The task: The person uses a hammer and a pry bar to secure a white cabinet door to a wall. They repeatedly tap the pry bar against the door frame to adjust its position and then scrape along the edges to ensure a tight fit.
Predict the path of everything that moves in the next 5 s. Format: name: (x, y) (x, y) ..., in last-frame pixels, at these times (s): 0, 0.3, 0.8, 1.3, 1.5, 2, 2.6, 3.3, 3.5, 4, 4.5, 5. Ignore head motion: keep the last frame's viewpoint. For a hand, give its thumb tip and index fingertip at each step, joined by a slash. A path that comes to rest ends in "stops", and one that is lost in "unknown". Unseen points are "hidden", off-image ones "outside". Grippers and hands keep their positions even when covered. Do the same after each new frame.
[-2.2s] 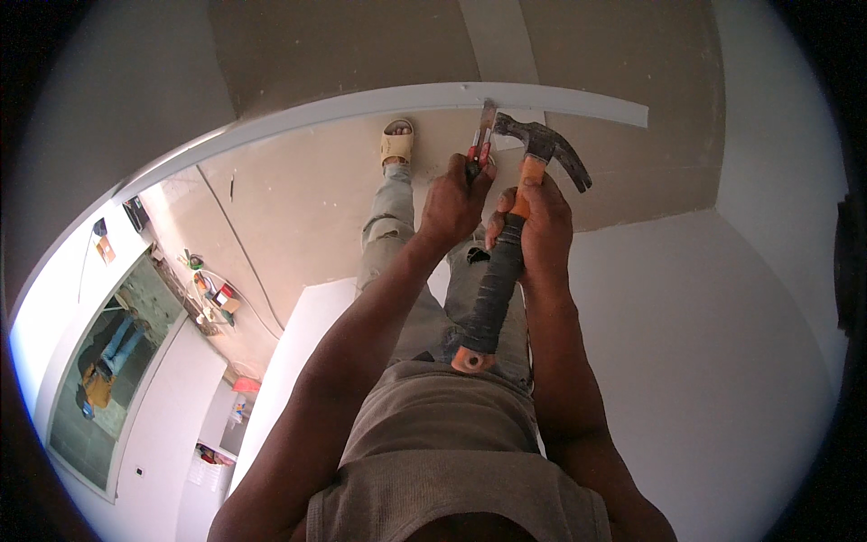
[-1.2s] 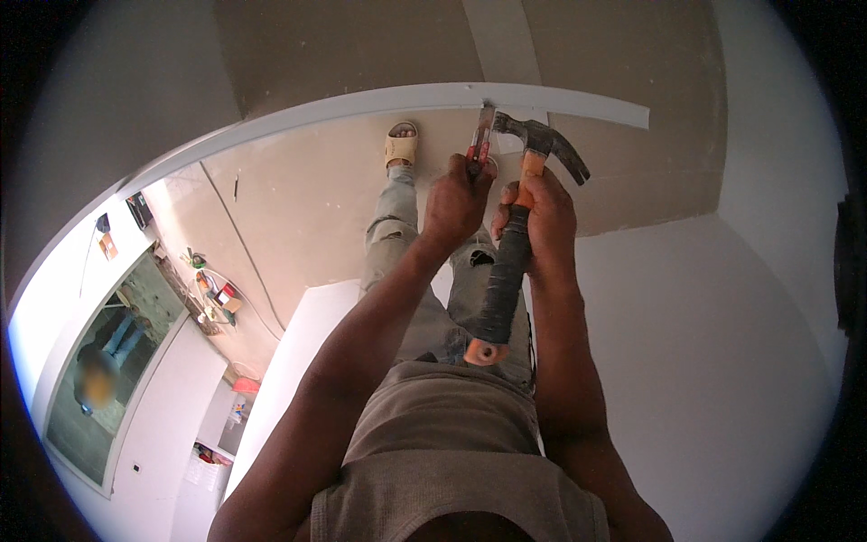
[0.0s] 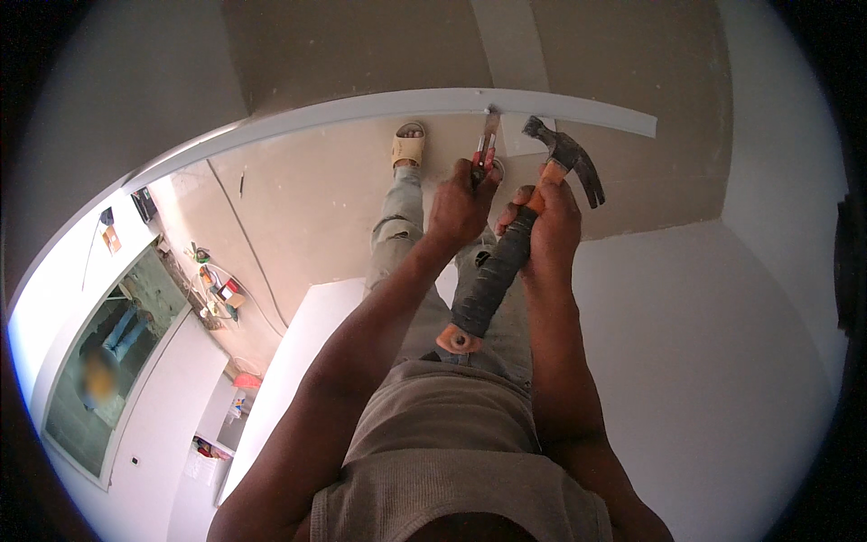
claw hammer with orange and black handle: (526, 220) (521, 223) (520, 222) (524, 220) (523, 216) (523, 214) (514, 220) (572, 313) (585, 316) (691, 251) (683, 113) (694, 78)
red utility knife: (485, 152) (485, 152) (483, 153) (483, 152) (481, 151) (478, 150) (473, 149) (518, 154) (520, 151) (534, 158) (468, 153) (509, 170)
left hand: (496, 176)/(474, 178) (498, 182)/(475, 178) (495, 180)/(473, 177) (496, 177)/(474, 179) (492, 173)/(472, 177) (492, 173)/(471, 178) (490, 172)/(470, 177) (512, 164)/(493, 154) (511, 157)/(492, 151) (526, 171)/(516, 157) (476, 169)/(466, 164) (518, 173)/(504, 171)
right hand: (544, 174)/(529, 169) (542, 175)/(526, 170) (537, 175)/(524, 172) (539, 176)/(527, 173) (536, 175)/(523, 167) (534, 172)/(522, 168) (528, 172)/(513, 163) (586, 279)/(579, 290) (597, 289)/(590, 299) (701, 219)/(695, 224) (670, 96)/(667, 93) (667, 66)/(657, 53)

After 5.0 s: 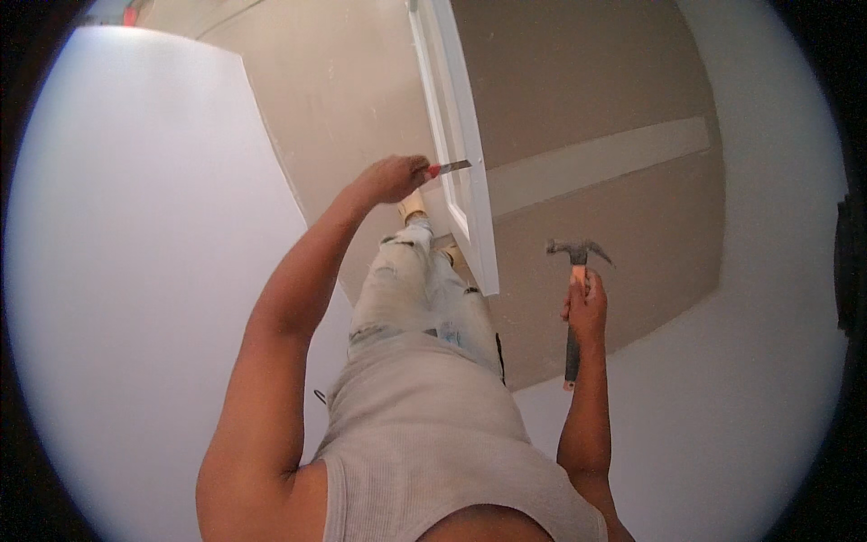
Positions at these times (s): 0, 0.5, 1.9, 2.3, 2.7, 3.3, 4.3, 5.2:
claw hammer with orange and black handle: (576, 309) (596, 276) (597, 173) (600, 173) (600, 176) (597, 173) (600, 181) (605, 175)
red utility knife: (429, 172) (463, 199) (441, 186) (439, 185) (444, 193) (440, 179) stops
left hand: (432, 178)/(425, 170) (471, 208)/(458, 201) (444, 188)/(436, 184) (446, 187)/(436, 183) (449, 193)/(440, 190) (445, 181)/(436, 179) stops
right hand: (573, 281)/(577, 274) (585, 258)/(589, 236) (554, 147)/(549, 133) (546, 136)/(552, 147) (560, 144)/(557, 150) (558, 143)/(561, 150) (564, 148)/(562, 151) (561, 146)/(565, 159)

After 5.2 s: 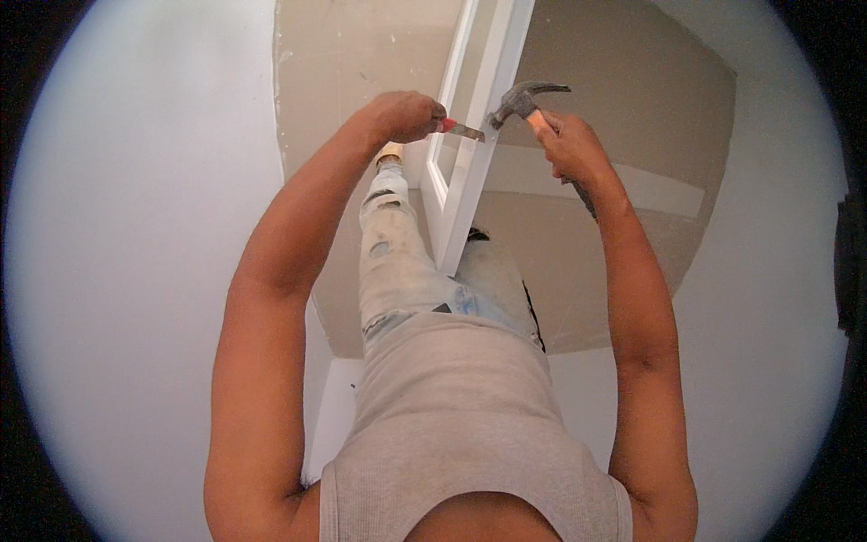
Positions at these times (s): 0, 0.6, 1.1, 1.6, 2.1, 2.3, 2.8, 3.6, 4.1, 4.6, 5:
right hand: (534, 124)/(536, 132) (538, 127)/(535, 132) (537, 130)/(532, 116) (536, 124)/(536, 138) (534, 128)/(536, 126) (537, 131)/(534, 120) (534, 131)/(532, 120) (533, 129)/(530, 117) (532, 127)/(529, 123) (531, 131)/(528, 120) (531, 129)/(529, 115)

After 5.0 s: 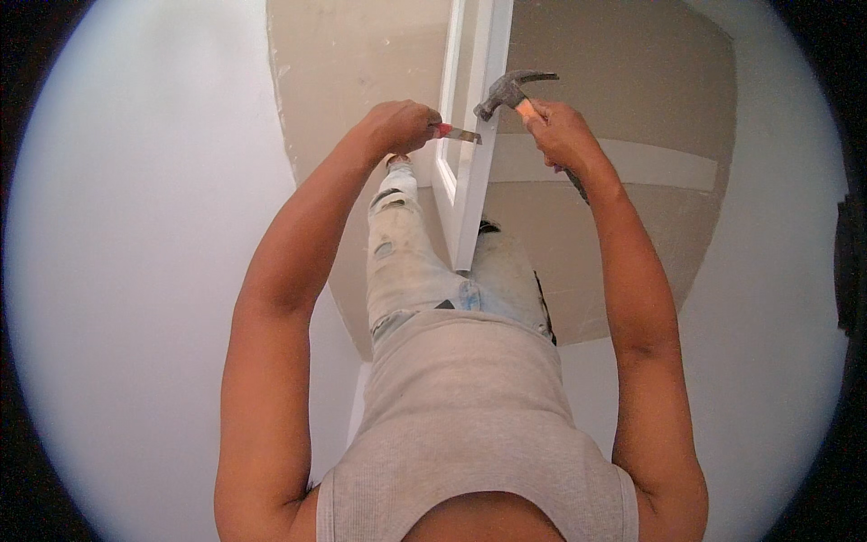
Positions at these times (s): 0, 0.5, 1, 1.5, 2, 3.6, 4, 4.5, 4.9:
left hand: (443, 132)/(431, 130) (435, 135)/(430, 134) (434, 136)/(428, 135) (434, 137)/(427, 138) (430, 144)/(429, 136) (430, 147)/(429, 139) (432, 143)/(427, 141) stops

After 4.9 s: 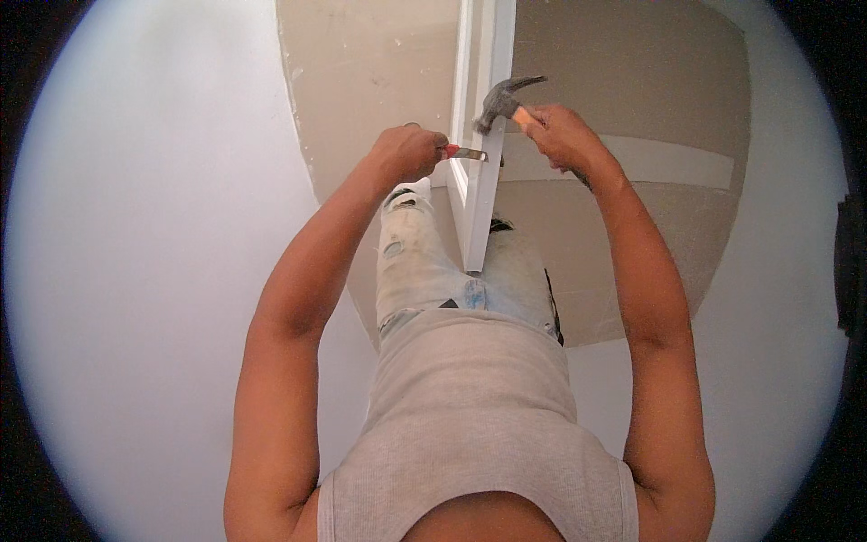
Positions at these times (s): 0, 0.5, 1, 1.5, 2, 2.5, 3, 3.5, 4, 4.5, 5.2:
claw hammer with orange and black handle: (558, 149) (561, 151) (556, 152) (555, 156) (554, 160) (554, 165) (553, 170) (568, 196) (566, 253) (568, 249) hidden
red utility knife: (444, 150) (445, 153) (443, 154) (442, 159) (442, 160) (440, 163) (440, 165) (435, 143) (436, 132) (423, 156) (405, 202)
left hand: (442, 153)/(434, 155) (442, 156)/(437, 156) (444, 156)/(435, 157) (445, 161)/(437, 160) (444, 163)/(437, 163) (444, 165)/(435, 165) (444, 169)/(434, 166) (456, 166)/(431, 147) (470, 144)/(439, 136) (443, 147)/(429, 156) (409, 204)/(409, 200)
right hand: (521, 129)/(520, 124) (525, 132)/(523, 121) (522, 134)/(519, 128) (519, 138)/(516, 129) (513, 133)/(521, 144) (517, 145)/(516, 133) (511, 136)/(519, 149) (559, 162)/(560, 168) (562, 223)/(560, 227) (561, 239)/(558, 236) (541, 202)/(548, 194)

